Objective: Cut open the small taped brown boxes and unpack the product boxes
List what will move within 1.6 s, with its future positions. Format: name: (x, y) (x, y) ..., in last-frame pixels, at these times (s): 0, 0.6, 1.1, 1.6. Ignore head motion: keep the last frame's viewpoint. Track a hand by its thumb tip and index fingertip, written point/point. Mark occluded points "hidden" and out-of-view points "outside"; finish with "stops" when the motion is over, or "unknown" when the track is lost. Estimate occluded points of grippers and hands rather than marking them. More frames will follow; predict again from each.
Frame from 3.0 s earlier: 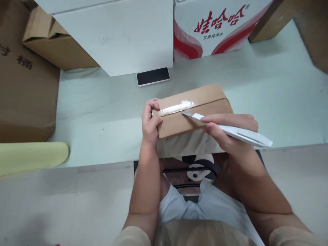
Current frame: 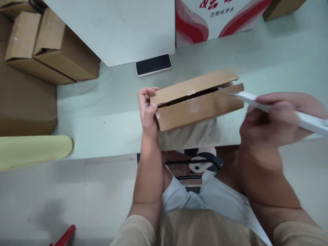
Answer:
small brown cardboard box: (195, 101) (195, 102) (201, 106) (202, 110)
left hand: (157, 107)/(153, 94) (145, 96)/(147, 106) (144, 99)/(167, 107) (149, 110)/(163, 119)
right hand: (282, 94)/(253, 99) (235, 101)/(233, 94) (255, 102)/(216, 104) (267, 112)/(219, 109)

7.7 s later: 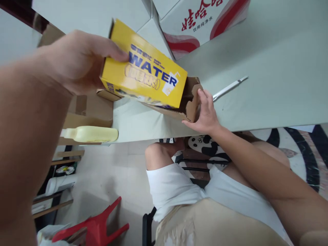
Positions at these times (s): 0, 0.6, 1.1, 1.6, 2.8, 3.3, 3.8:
small brown cardboard box: (186, 101) (186, 75) stops
yellow WATER product box: (145, 70) (143, 99) (149, 151) (104, 131) (262, 16) (249, 3) (221, 1)
left hand: (121, 60)/(138, 65) (125, 92)/(135, 94) (150, 142)/(152, 133) (140, 138)/(138, 100) (162, 103)/(164, 113) (163, 93)/(165, 103) (166, 93)/(168, 103)
right hand: (181, 123)/(196, 91) (198, 108)/(226, 72) (165, 167)/(161, 139) (148, 136)/(163, 89) outside/(306, 4) outside (266, 1)/(264, 1)

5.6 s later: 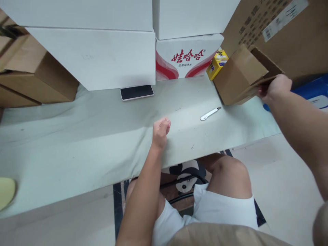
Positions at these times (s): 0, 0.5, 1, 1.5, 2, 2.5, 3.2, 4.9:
small brown cardboard box: (245, 75) (230, 71) (216, 67) stops
small brown cardboard box: (44, 72) (44, 72) (44, 72) (44, 72) (43, 76) (87, 109) (161, 128) (188, 131)
left hand: (169, 119)/(167, 129) (175, 119)/(170, 129) (174, 120)/(168, 131) (133, 126)/(135, 139) (93, 138)/(101, 148) (45, 159)/(63, 161) (135, 134)/(133, 119) (160, 125)/(159, 122)

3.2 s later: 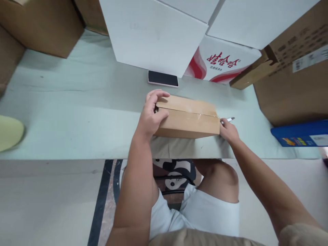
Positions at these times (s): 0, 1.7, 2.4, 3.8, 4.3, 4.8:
white utility knife: (226, 121) hidden (244, 132) hidden hidden (239, 120)
small brown cardboard box: (187, 118) (212, 127) (213, 127) (213, 126) (216, 126) (216, 126)
left hand: (164, 114)/(169, 98) (192, 112)/(190, 110) (194, 111)/(190, 110) (195, 113)/(191, 111) (202, 111)/(191, 111) (193, 114)/(174, 114)

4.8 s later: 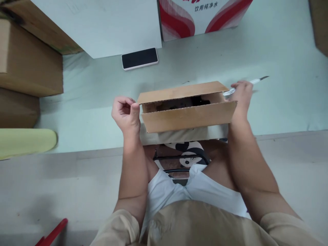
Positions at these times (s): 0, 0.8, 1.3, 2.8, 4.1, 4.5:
white utility knife: (245, 86) (235, 86) stops
small brown cardboard box: (186, 107) (186, 107) (183, 109) (194, 123) (207, 84) (204, 91)
pink product box: hidden (176, 112) (176, 112) (172, 121) (116, 98) (121, 128)
left hand: (133, 105)/(131, 106) (131, 108)/(155, 114) (102, 111)/(146, 117) (191, 122)/(169, 111) (58, 101)/(124, 96) (90, 140)/(120, 125)
right hand: (223, 92)/(229, 85) (246, 104)/(208, 105) (228, 105)/(204, 108) (193, 156)/(220, 130) (199, 116)/(225, 87) (224, 152)/(245, 130)

